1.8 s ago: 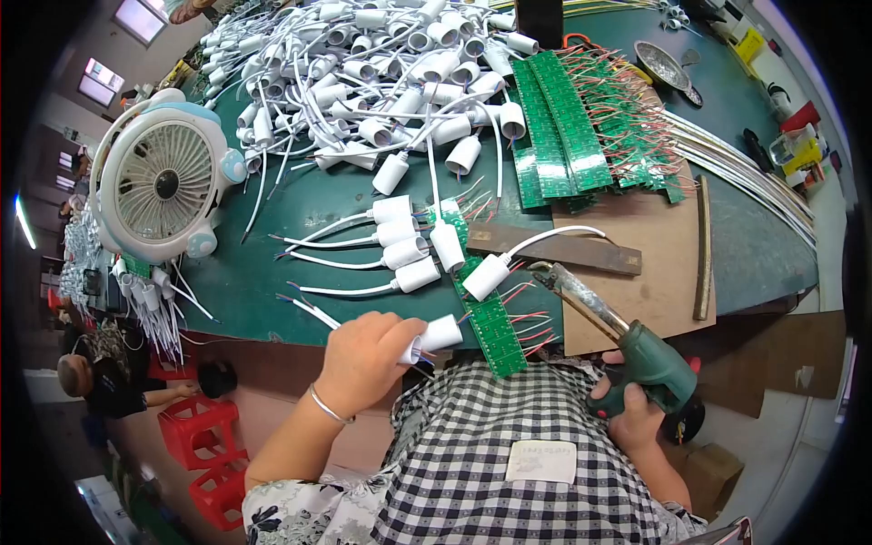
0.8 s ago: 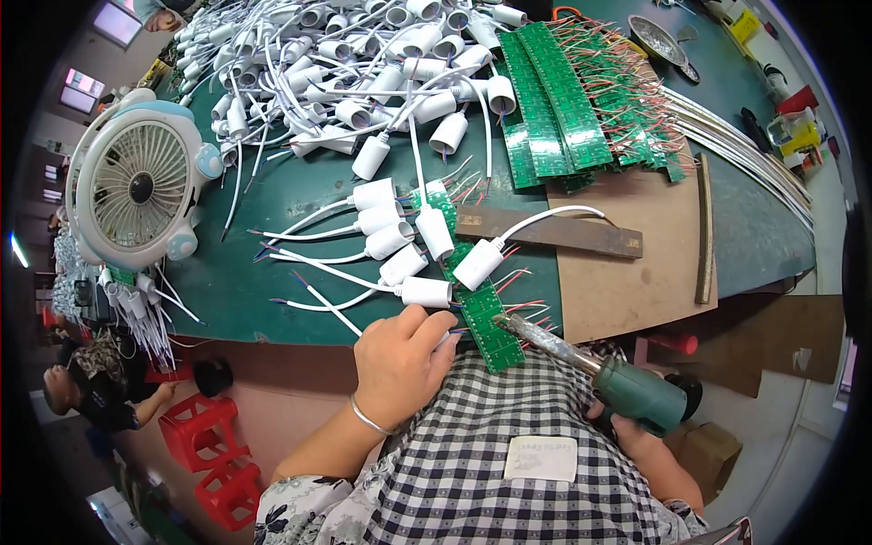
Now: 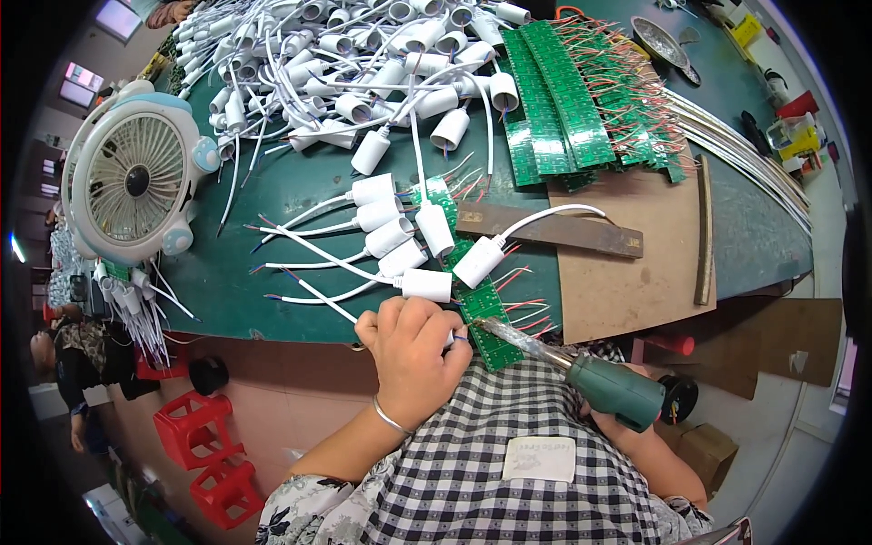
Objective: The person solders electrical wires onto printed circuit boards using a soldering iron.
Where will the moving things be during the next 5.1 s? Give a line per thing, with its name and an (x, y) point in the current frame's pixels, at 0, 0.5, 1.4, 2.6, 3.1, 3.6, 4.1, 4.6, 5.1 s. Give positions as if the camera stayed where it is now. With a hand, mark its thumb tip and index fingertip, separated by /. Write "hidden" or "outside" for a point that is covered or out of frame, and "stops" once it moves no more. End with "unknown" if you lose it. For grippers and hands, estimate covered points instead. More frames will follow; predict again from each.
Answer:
green soldering gun: (599, 379) (637, 362) (618, 371) (601, 373) (623, 363) (618, 362) (627, 359) (669, 318) (678, 304)
right hand: (581, 413)/(578, 390) (624, 403)/(614, 363) (600, 404)/(598, 376) (578, 403)/(589, 376) (597, 397)/(601, 365) (599, 401)/(599, 360) (616, 396)/(613, 347) (659, 360)/(652, 317) (668, 341)/(665, 297)

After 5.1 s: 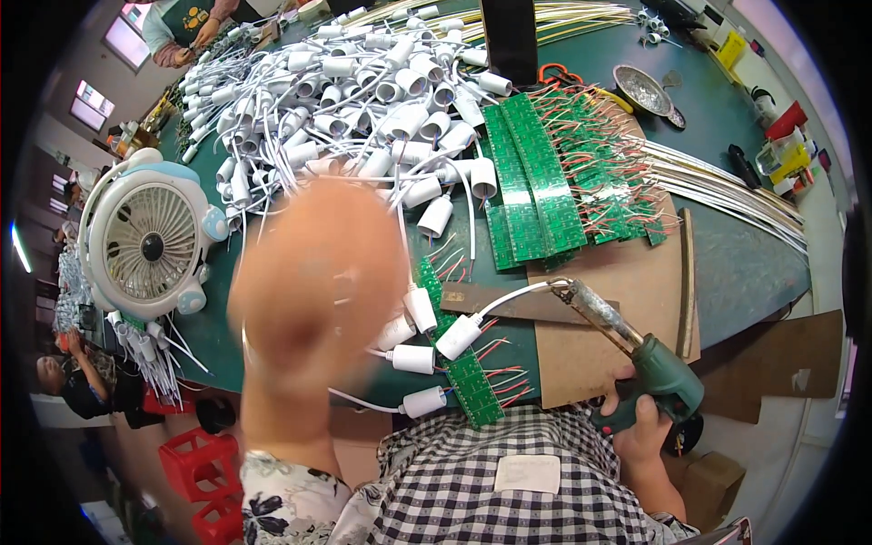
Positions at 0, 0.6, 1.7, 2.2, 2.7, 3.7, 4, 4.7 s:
green soldering gun: (654, 362) (662, 376) (645, 375) (635, 396) (623, 416) (602, 435) (600, 439) (584, 438)
white lamp socket with cord: (424, 401) (424, 401) (421, 403) (468, 369) stops
white lamp socket with cord: hidden (394, 98) (393, 413) (403, 416) (413, 418) (431, 408) (430, 401) (434, 409)
left hand: (391, 353)/(407, 361) (375, 114)/(399, 112) (400, 419)/(400, 397) (457, 343)/(485, 317) (434, 415)/(431, 406) (450, 410)/(451, 398) stops

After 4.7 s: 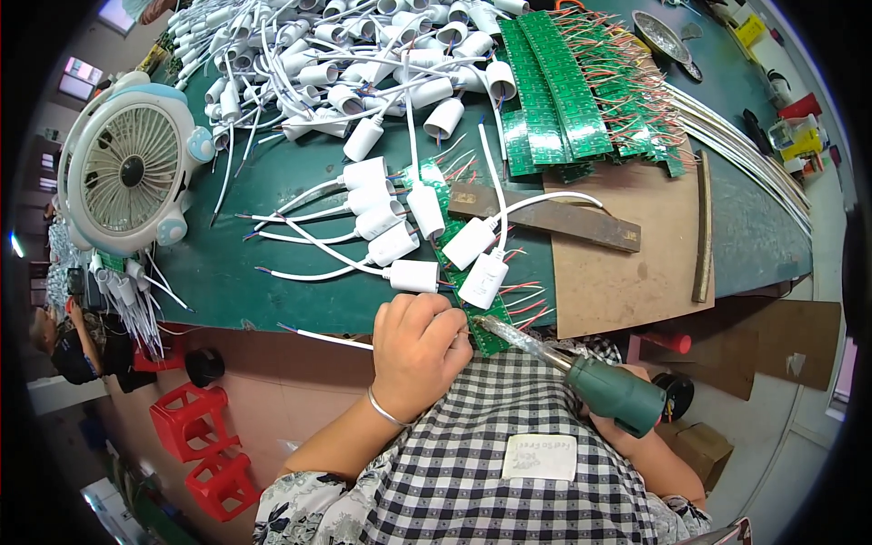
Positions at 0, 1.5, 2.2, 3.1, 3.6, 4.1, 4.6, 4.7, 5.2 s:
green soldering gun: (598, 380) (624, 381) (620, 377) (614, 385) (630, 368) (645, 353) (653, 352) (650, 349) (638, 367)
white lamp socket with cord: hidden hidden hidden hidden hidden outside outside (127, 25) (445, 351)
left hand: (454, 332)/(457, 322) (456, 331)/(458, 323) (455, 345)/(458, 330) (457, 334)/(461, 327) (463, 338)/(466, 326) (341, 6)/outside outside unknown
right hand: (582, 410)/(584, 391) (593, 408)/(590, 397) (600, 409)/(599, 384) (590, 416)/(594, 393) (615, 402)/(608, 355) (627, 388)/(621, 343) (639, 386)/(626, 346) (636, 385)/(623, 342) (622, 404)/(609, 359)

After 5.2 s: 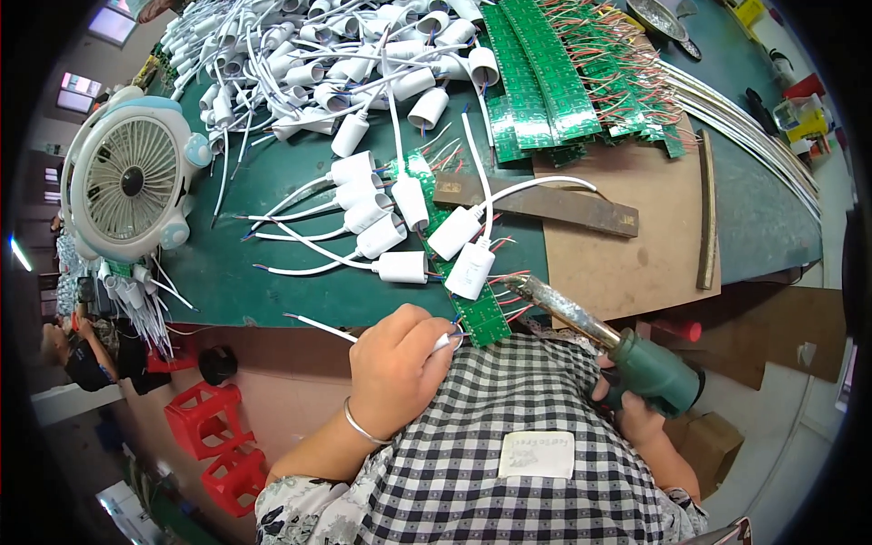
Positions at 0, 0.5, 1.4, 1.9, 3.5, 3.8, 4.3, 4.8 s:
green soldering gun: (640, 358) (627, 381) (605, 386) (609, 387) (654, 355) (649, 239) (660, 193) (709, 226)
green circuit board strip with attached sockets: (448, 264) (448, 264) (448, 264) (448, 264) (448, 264) (449, 268) (451, 274) (286, 417)
white lamp socket with cord: (470, 270) (470, 270) (470, 270) (470, 270) (470, 270) (470, 270) (467, 284) (243, 394)
white lamp socket with cord: (439, 342) (444, 345) (443, 343) (444, 343) (447, 341) (441, 346) (433, 354) (260, 437)
right hand: (622, 397)/(610, 350) (609, 417)/(619, 376) (592, 415)/(590, 395) (589, 418)/(590, 399) (638, 392)/(633, 340) (653, 284)/(615, 240) (663, 220)/(639, 174) (718, 241)/(696, 187)

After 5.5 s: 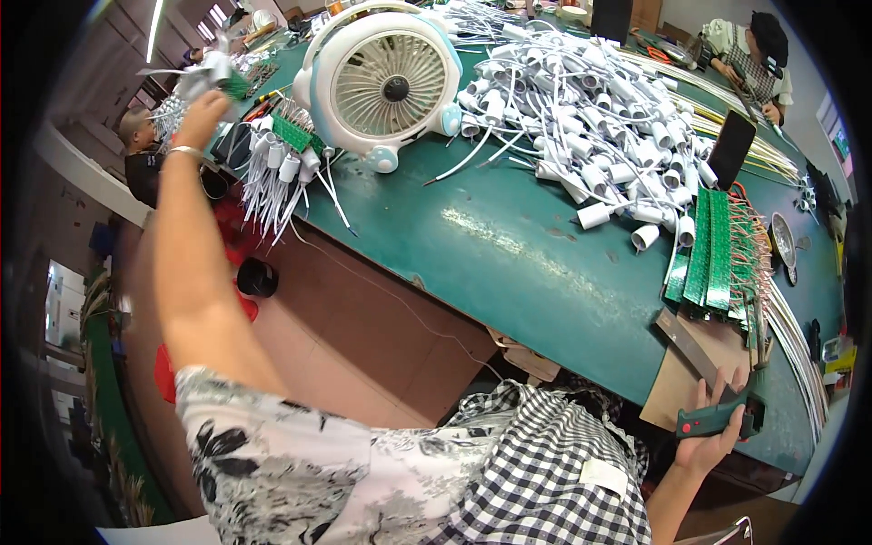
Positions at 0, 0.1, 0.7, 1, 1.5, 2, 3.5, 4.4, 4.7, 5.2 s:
green soldering gun: (743, 398) (740, 405) (747, 410) (751, 429) (743, 448) (739, 438) (741, 400) (723, 340) (690, 329) (660, 363)
green circuit board strip with attached sockets: (229, 82) (256, 111) hidden hidden hidden hidden hidden hidden hidden hidden
white lamp socket with cord: (594, 215) (594, 215) (594, 215) (594, 215) (594, 215) (594, 215) (594, 215) (552, 256) (561, 255) (560, 259)
green circuit board strip with red wires: (719, 248) (719, 248) (719, 248) (715, 259) (676, 297) (595, 319) (592, 330) stops
green circuit board strip with red wires: (702, 245) (702, 245) (702, 245) (702, 245) (703, 283) (700, 267) stops
left hand: (224, 102)/(226, 105) (254, 118)/(251, 120) (258, 60)/(266, 44) (693, 222)/(730, 235) (681, 263)/(695, 275) (622, 327)/(644, 308) (576, 240)/(566, 201) (554, 274)/(556, 265) stops
right hand: (744, 407)/(744, 376) (743, 409)/(742, 377) (747, 417)/(750, 386) (745, 436)/(751, 404) (735, 456)/(742, 429) (733, 447)/(737, 417) (732, 420)/(734, 387) (707, 390)/(704, 345) (683, 355)/(676, 327) (634, 398)/(635, 378)

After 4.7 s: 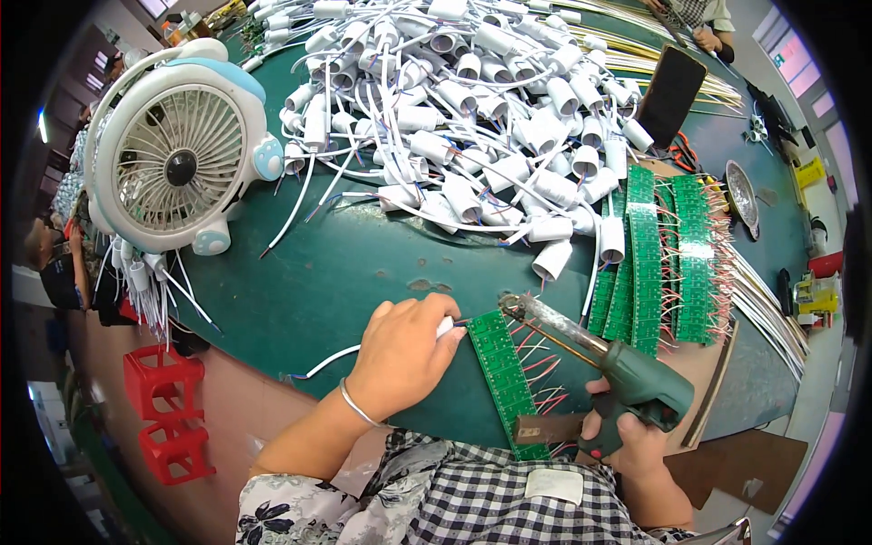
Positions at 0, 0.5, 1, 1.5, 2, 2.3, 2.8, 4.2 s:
green soldering gun: (632, 373) (599, 405) (593, 404) (587, 402) (594, 400) (579, 397) (646, 389) (626, 400)
left hand: (455, 332)/(451, 322) (449, 330)/(450, 326) (455, 335)/(453, 333) (455, 334)/(452, 332) (457, 331)/(452, 330) (454, 331)/(453, 328) (454, 328)/(452, 325) (457, 361)/(457, 354)
right hand: (622, 418)/(615, 363) (571, 450)/(569, 429) (576, 438)/(575, 416) (565, 451)/(563, 423) (565, 449)/(564, 421) (561, 447)/(561, 415) (625, 431)/(625, 385) (610, 443)/(615, 392)

